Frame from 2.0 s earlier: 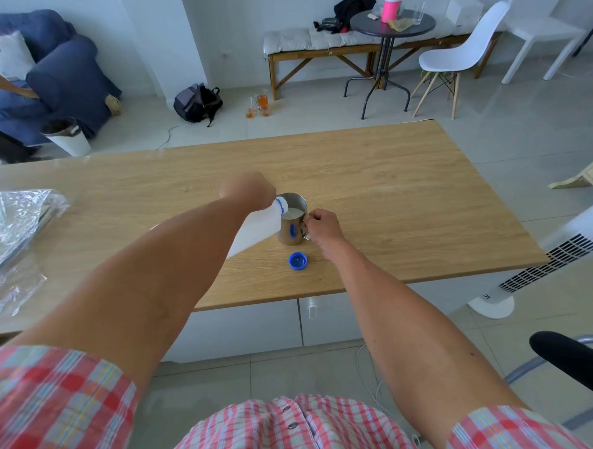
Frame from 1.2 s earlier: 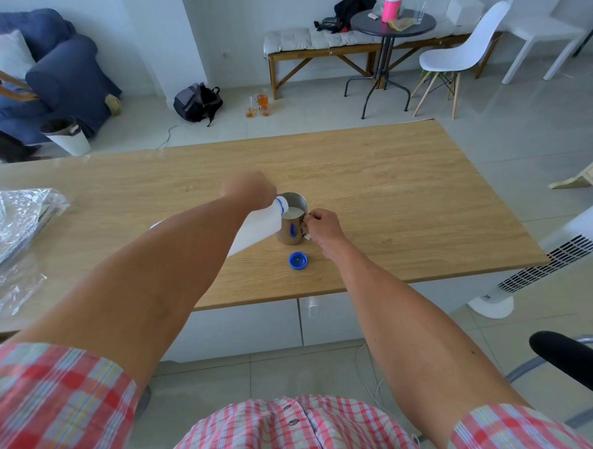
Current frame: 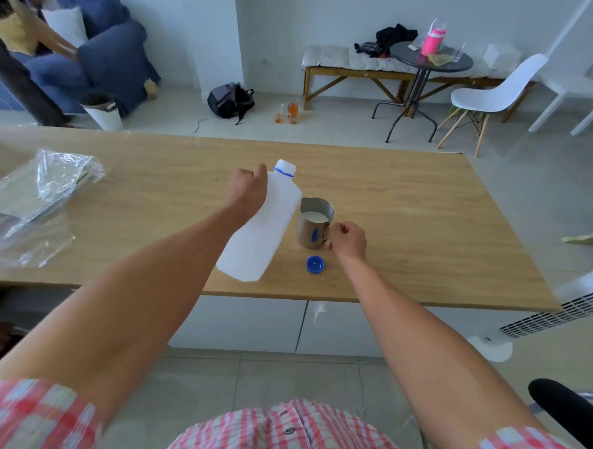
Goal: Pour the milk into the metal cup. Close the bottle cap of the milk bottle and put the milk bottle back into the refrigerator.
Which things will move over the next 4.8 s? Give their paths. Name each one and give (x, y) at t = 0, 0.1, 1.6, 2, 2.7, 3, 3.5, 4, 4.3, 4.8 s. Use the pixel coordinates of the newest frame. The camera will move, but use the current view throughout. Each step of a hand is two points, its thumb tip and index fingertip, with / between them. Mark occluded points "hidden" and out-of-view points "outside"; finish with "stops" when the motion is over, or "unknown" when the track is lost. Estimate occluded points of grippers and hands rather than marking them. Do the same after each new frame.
white plastic milk bottle: (262, 225) (264, 221) (262, 222) (263, 223) (265, 224) (266, 220) (266, 222) (261, 216) (260, 201) (249, 212)
blue bottle cap: (315, 265) (315, 265) (262, 172) (258, 176) (258, 175) (254, 171) (256, 170) (258, 165) (256, 145) (242, 154)
left hand: (259, 172)/(249, 183) (252, 174)/(242, 185) (236, 202)/(236, 216) (235, 202)/(235, 215) (236, 201)/(241, 216) (230, 202)/(250, 214) (231, 200)/(244, 215) (237, 183)/(238, 205) (233, 165)/(227, 191) (220, 173)/(210, 200)
right hand: (337, 224)/(332, 235) (340, 225)/(338, 234) (264, 188)/(255, 162) (259, 189)/(261, 176) (242, 177)/(278, 175) (241, 169)/(273, 177) (245, 166)/(274, 181) (279, 164)/(285, 184) (289, 202)/(281, 217) (274, 210)/(258, 221)

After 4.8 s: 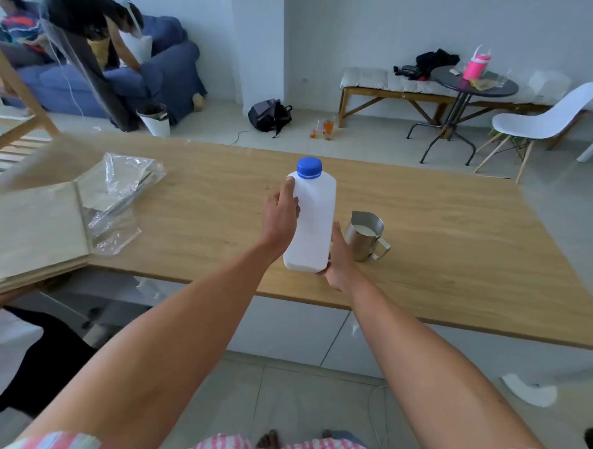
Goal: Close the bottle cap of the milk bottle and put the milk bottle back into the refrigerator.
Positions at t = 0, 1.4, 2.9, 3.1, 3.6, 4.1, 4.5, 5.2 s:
right hand: (331, 220)/(313, 229) outside unknown

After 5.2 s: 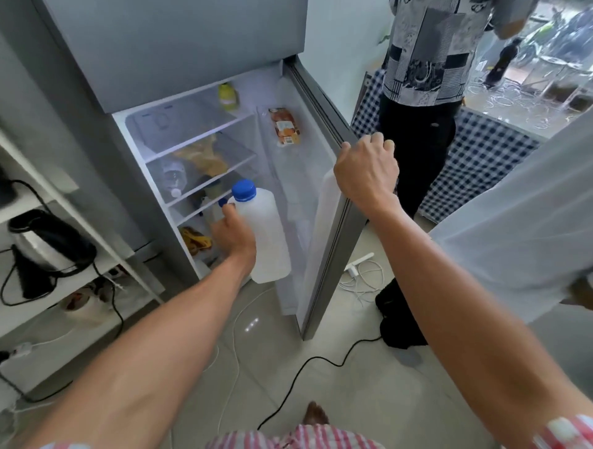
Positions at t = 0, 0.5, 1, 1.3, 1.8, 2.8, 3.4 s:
white plastic milk bottle: (260, 233) (281, 216) (305, 217) (293, 226) (293, 226) hidden hidden
blue bottle cap: (244, 190) (256, 195) (299, 191) (296, 196) (296, 196) hidden hidden
grey lower refrigerator door: (324, 204) (324, 192) (327, 193) (328, 194) (308, 202) (246, 197) (245, 196)
left hand: (233, 205)/(249, 214) (244, 218)/(254, 217) (283, 218)/(291, 225) (290, 222)/(296, 231) (257, 181)/(272, 194) (148, 134)/(123, 124) (196, 145)/(152, 125)
right hand: (350, 141)/(363, 146) (353, 140)/(365, 154) (353, 140)/(367, 154) (355, 140)/(367, 154) (322, 144)/(331, 154) (238, 134)/(229, 112) (230, 140)/(211, 104)

